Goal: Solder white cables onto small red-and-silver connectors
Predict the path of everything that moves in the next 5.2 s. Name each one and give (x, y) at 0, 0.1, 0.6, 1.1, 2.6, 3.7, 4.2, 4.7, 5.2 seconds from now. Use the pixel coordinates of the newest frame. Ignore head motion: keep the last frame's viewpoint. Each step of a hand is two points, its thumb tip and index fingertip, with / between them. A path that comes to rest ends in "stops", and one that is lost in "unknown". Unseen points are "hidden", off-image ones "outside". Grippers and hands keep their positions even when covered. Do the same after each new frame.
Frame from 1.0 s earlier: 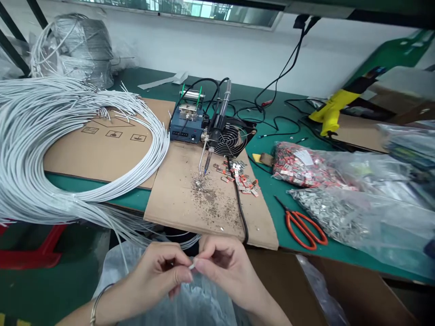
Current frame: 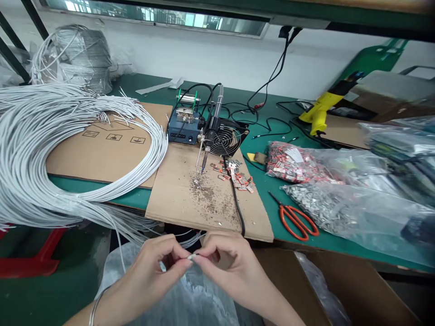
white cable: (190, 258) (190, 257) (170, 295) (178, 289) (168, 283) (148, 224) (170, 204) (173, 200) (174, 199)
red-and-silver connector: hidden hidden hidden hidden hidden (241, 184) (208, 178) stops
left hand: (190, 259)/(186, 271) (193, 259)/(185, 271) (202, 255)/(189, 263) (201, 250)/(190, 258) (189, 261)/(178, 263) (165, 199)/(162, 197) (197, 177)/(196, 182) (200, 177)/(201, 183) (201, 176)/(202, 183)
right hand: (194, 254)/(198, 266) (193, 253)/(201, 266) (209, 237)/(211, 244) (199, 241)/(205, 252) (193, 244)/(191, 238) (242, 184)/(243, 186) (207, 177)/(206, 180) stops

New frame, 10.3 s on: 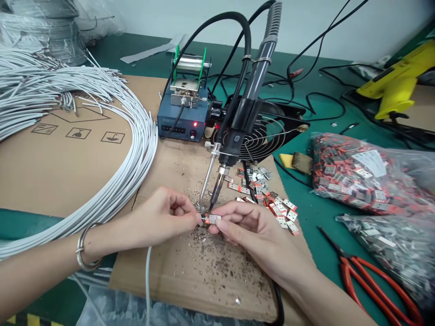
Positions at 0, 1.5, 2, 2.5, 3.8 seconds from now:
white cable: (148, 271) (149, 271) (149, 273) (149, 273) (148, 284)
red-and-silver connector: (213, 219) (213, 219) (213, 219) (212, 220) (215, 232)
left hand: (201, 220)/(197, 228) (199, 220)/(198, 227) (199, 220)/(198, 227) (196, 223)/(197, 229) (205, 234)/(201, 245)
right hand: (213, 221)/(210, 216) (212, 222)/(212, 217) (211, 221)/(211, 217) (211, 223)/(211, 217) (216, 241)/(217, 236)

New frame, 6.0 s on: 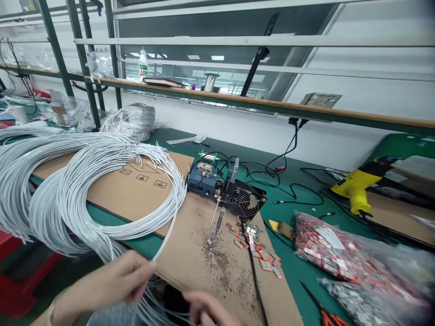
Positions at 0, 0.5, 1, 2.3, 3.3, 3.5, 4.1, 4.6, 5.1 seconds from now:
white cable: (163, 246) (174, 258) outside outside outside outside outside outside outside
left hand: (157, 252)/(140, 289) (139, 313)/(160, 285) (153, 258)/(160, 290) outside outside outside outside outside outside

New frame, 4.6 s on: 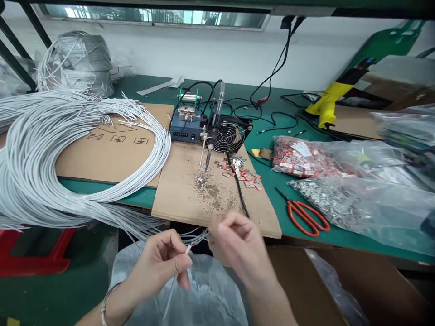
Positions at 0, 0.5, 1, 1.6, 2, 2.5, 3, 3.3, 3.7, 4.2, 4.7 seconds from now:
white cable: (171, 292) (191, 268) (193, 234) (168, 208) (170, 200) (170, 197) (171, 195) (171, 196) (172, 195) stops
red-and-silver connector: hidden hidden (232, 168) (234, 177) (219, 174) (211, 173) stops
left hand: (196, 254)/(180, 257) (205, 246)/(194, 251) (198, 216)/(193, 227) (200, 180)/(201, 181) (204, 177)/(204, 182) (204, 176)/(207, 181) stops
right hand: (215, 231)/(220, 241) (199, 238)/(203, 248) (238, 169)/(237, 172) (232, 174)/(229, 174) (217, 172)/(217, 176) (210, 173)/(210, 174) stops

